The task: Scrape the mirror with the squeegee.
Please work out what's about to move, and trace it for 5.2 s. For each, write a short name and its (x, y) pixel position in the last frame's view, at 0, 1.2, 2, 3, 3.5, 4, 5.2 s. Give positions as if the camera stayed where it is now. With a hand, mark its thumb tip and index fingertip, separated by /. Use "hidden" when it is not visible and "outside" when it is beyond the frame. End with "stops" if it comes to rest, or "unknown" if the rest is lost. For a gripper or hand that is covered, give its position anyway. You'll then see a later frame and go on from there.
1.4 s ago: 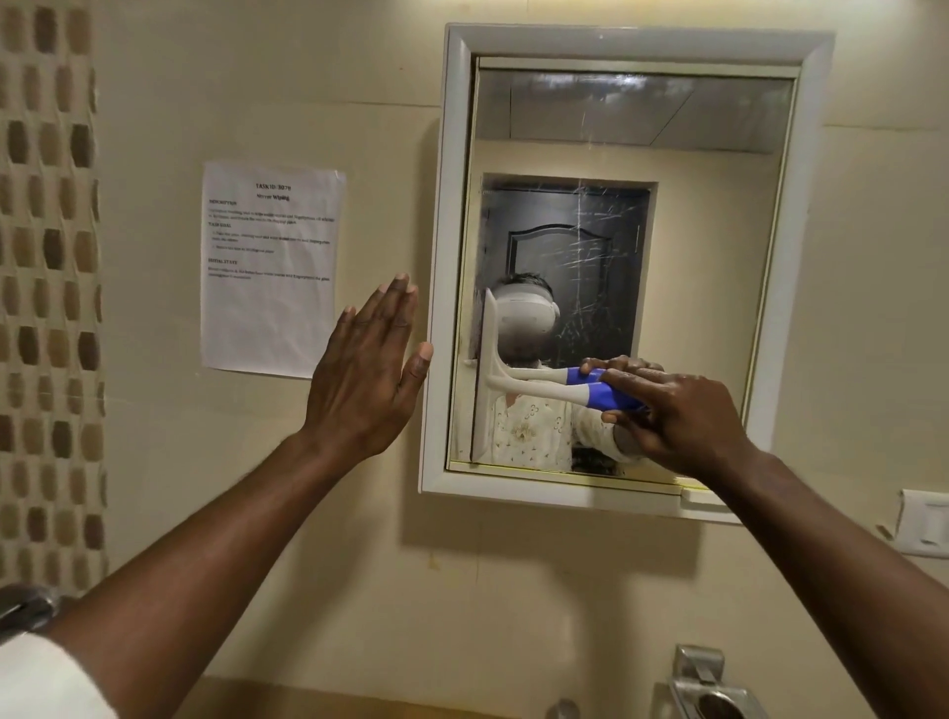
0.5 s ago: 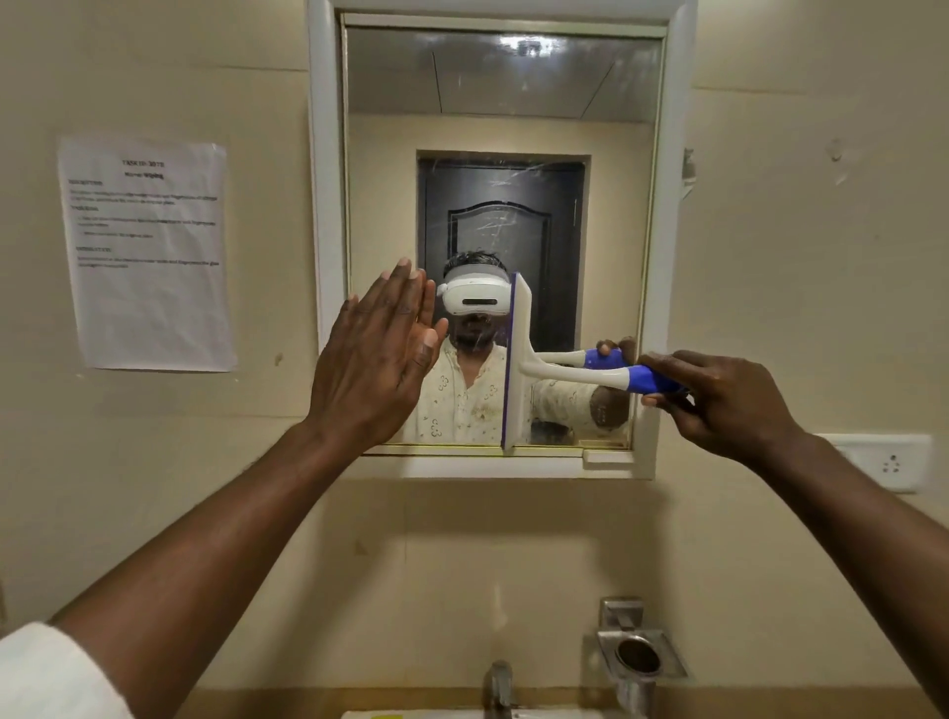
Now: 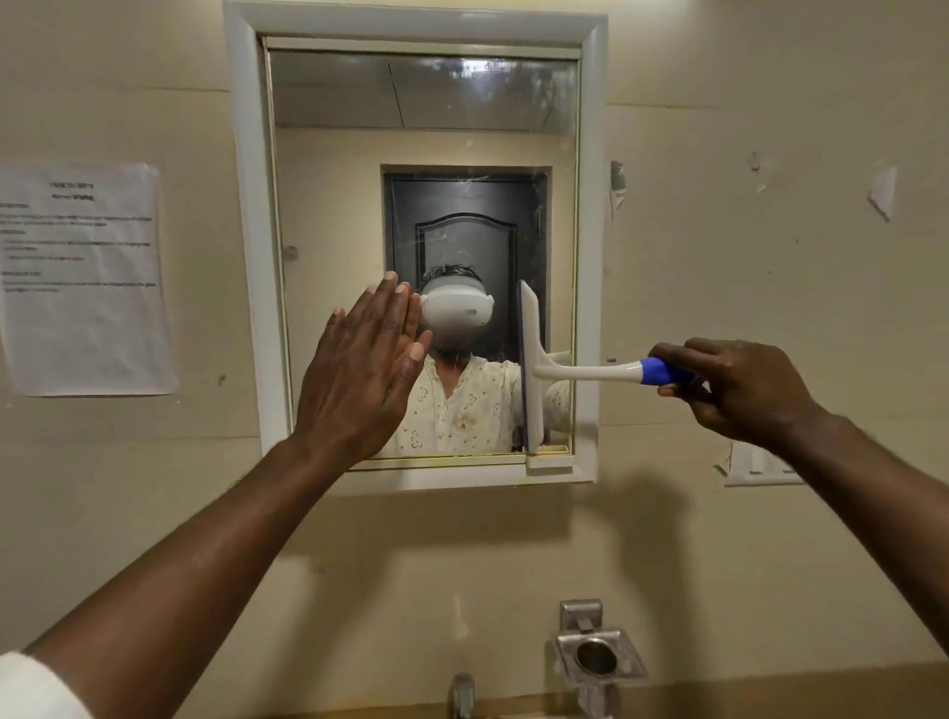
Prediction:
white squeegee with blue handle: (611, 372) (661, 361) (499, 126) (486, 120) (484, 117) (486, 120) (472, 123)
left hand: (419, 345)/(404, 286) (421, 332)/(408, 264) (299, 310)/(280, 228) (272, 168)/(261, 79) (372, 157)/(380, 83) (430, 138)/(446, 68) (431, 160)/(454, 70)
right hand: (676, 391)/(660, 358) (718, 384)/(726, 359) (484, 172)/(467, 176) (425, 107)/(444, 115) (433, 110)/(443, 114) (464, 108)/(459, 126) (561, 113)/(586, 85)

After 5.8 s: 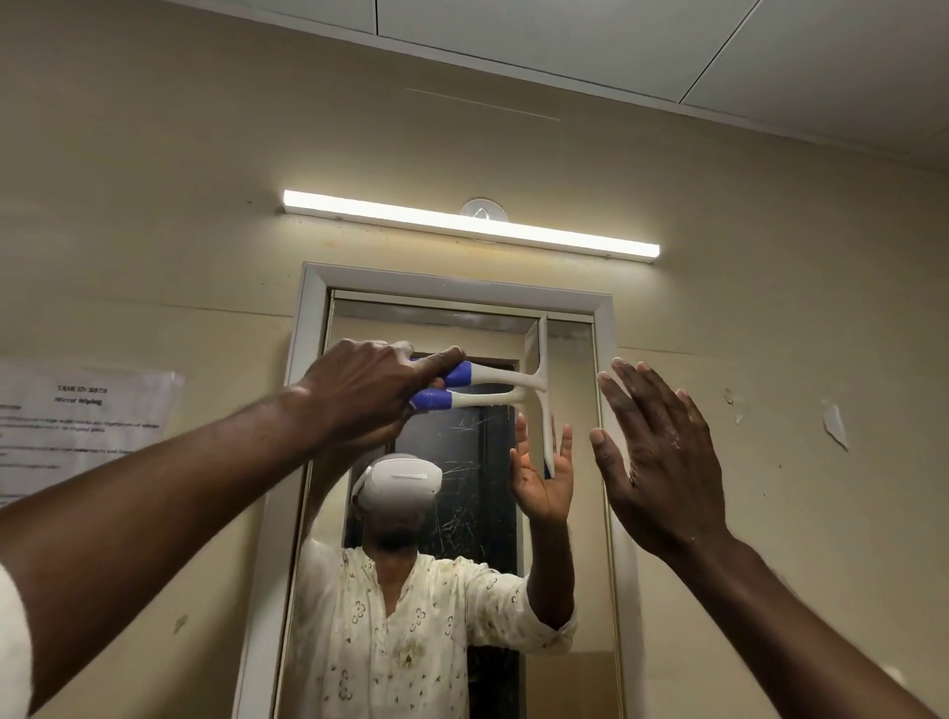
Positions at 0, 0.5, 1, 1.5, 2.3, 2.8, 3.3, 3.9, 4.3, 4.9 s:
white squeegee with blue handle: (477, 375) (387, 363) (268, 354) (230, 346) (362, 396) (524, 433) (540, 438) (516, 441) (489, 444) (364, 449)
left hand: (438, 401)/(465, 339) (320, 360)/(367, 316) (178, 349)/(247, 309) (214, 398)/(242, 378) (306, 400)/(325, 341) (485, 444)/(492, 386) (504, 453)/(510, 388) (479, 460)/(486, 399) (446, 465)/(452, 405) (305, 462)/(314, 414)
right hand: (592, 434)/(603, 376) (539, 444)/(546, 388) (488, 449)/(495, 387) (447, 444)/(458, 381) (490, 448)/(500, 381) (639, 495)/(641, 437) (656, 495)/(657, 441) (631, 507)/(631, 452) (616, 504)/(617, 450) (525, 509)/(532, 448)

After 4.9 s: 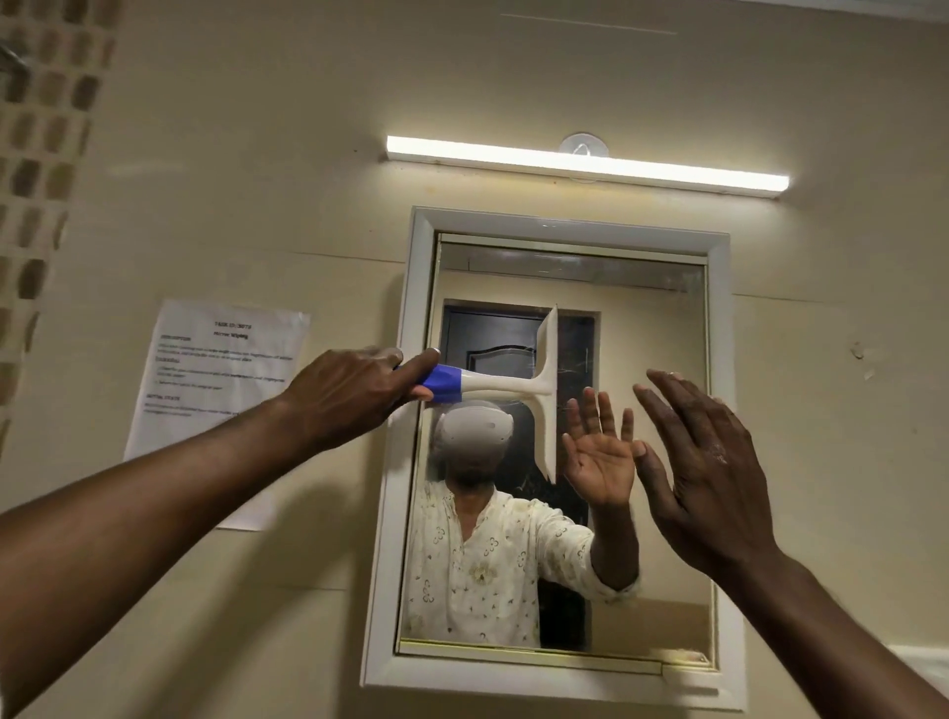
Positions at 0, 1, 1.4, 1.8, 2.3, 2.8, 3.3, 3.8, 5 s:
white squeegee with blue handle: (477, 381) (324, 394) (359, 392) (547, 437) (660, 475) (642, 482) (609, 491) (553, 483) (310, 493)
left hand: (429, 389)/(432, 348) (267, 404)/(279, 361) (301, 395)/(277, 383) (499, 443)/(480, 409) (616, 481)/(589, 443) (588, 501)/(574, 465) (549, 520)/(538, 478) (500, 503)/(490, 459) (252, 501)/(227, 487)
right hand: (634, 444)/(640, 388) (548, 453)/(560, 393) (564, 457)/(572, 393) (684, 501)/(690, 446) (809, 550)/(802, 492) (788, 550)/(786, 492) (756, 542)/(758, 486) (700, 536)/(704, 477) (578, 529)/(581, 469)

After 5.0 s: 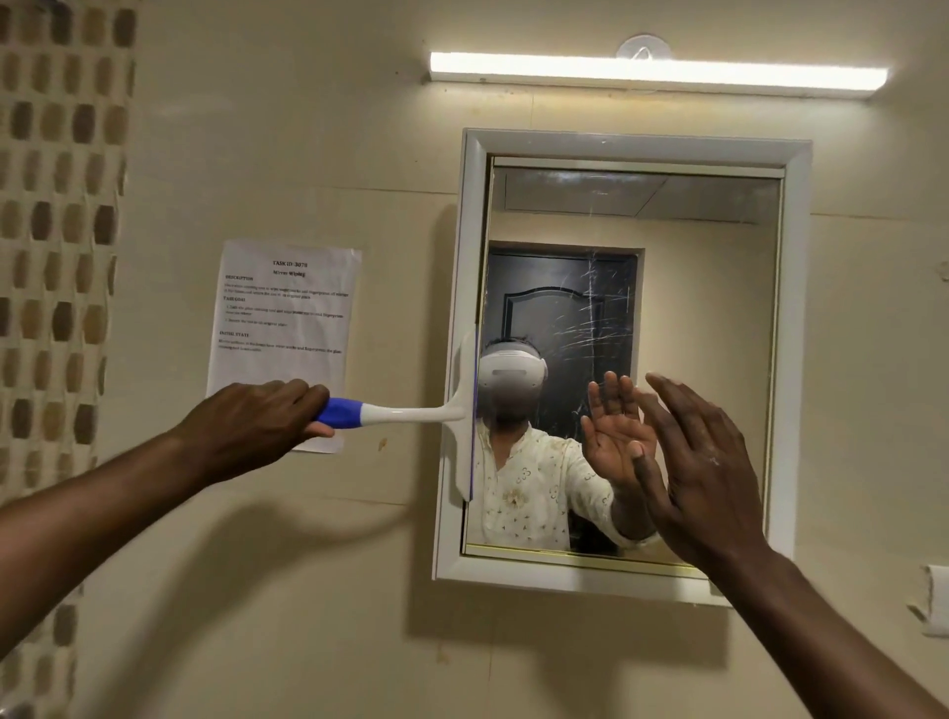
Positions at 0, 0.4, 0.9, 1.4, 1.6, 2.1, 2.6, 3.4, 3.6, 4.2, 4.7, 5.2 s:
white squeegee with blue handle: (383, 414) (393, 422) (588, 456) (705, 490) (691, 490) (677, 491) (633, 483) (567, 479) (544, 476) (459, 473) (386, 466) (383, 468)
left hand: (334, 418)/(309, 408) (342, 429)/(314, 419) (550, 469)/(524, 423) (669, 505)/(630, 453) (655, 505)/(624, 448) (631, 504)/(603, 466) (582, 499)/(567, 455) (512, 495)/(501, 454) (490, 487)/(482, 443) (408, 478)/(377, 458) (334, 475)/(303, 454) (331, 479)/(296, 467)
right hand: (640, 444)/(641, 391) (620, 448)/(625, 390) (799, 502)/(806, 439) (892, 540)/(886, 481) (898, 541)/(891, 481) (881, 539)/(873, 481) (834, 532)/(831, 475) (732, 513)/(733, 459) (716, 517)/(715, 463) (669, 521)/(670, 465) (645, 522)/(646, 466) (618, 530)/(621, 471)

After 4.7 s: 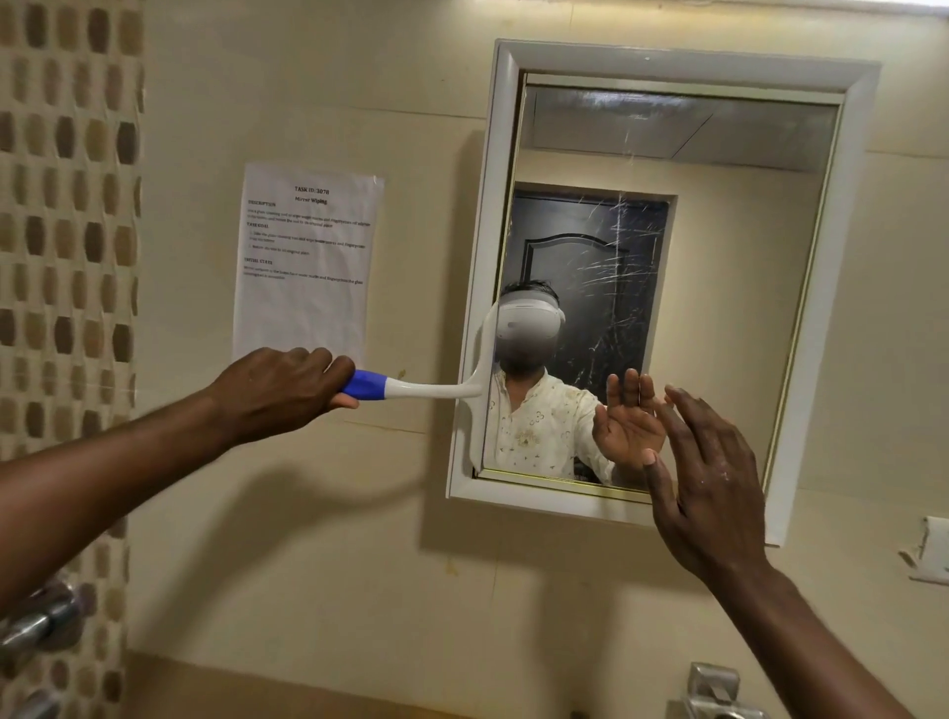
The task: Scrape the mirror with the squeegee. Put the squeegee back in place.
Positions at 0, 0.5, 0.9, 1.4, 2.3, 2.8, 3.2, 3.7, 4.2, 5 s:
white squeegee with blue handle: (406, 388) (404, 389) (419, 384) (482, 382) (575, 391) (493, 401) (334, 474) (205, 607) (164, 708) outside
left hand: (358, 393)/(328, 374) (355, 395)/(322, 384) (371, 404)/(331, 400) (457, 452)/(430, 459) (557, 473)/(552, 448) (419, 517)/(412, 487) (254, 643)/(235, 603) outside/(191, 685) outside outside
right hand: (652, 450)/(659, 400) (626, 457)/(633, 404) (596, 463)/(600, 405) (555, 470)/(544, 427) (545, 445)/(537, 440) (481, 453)/(488, 470) (327, 532)/(320, 543) (189, 671)/(186, 667) outside outside

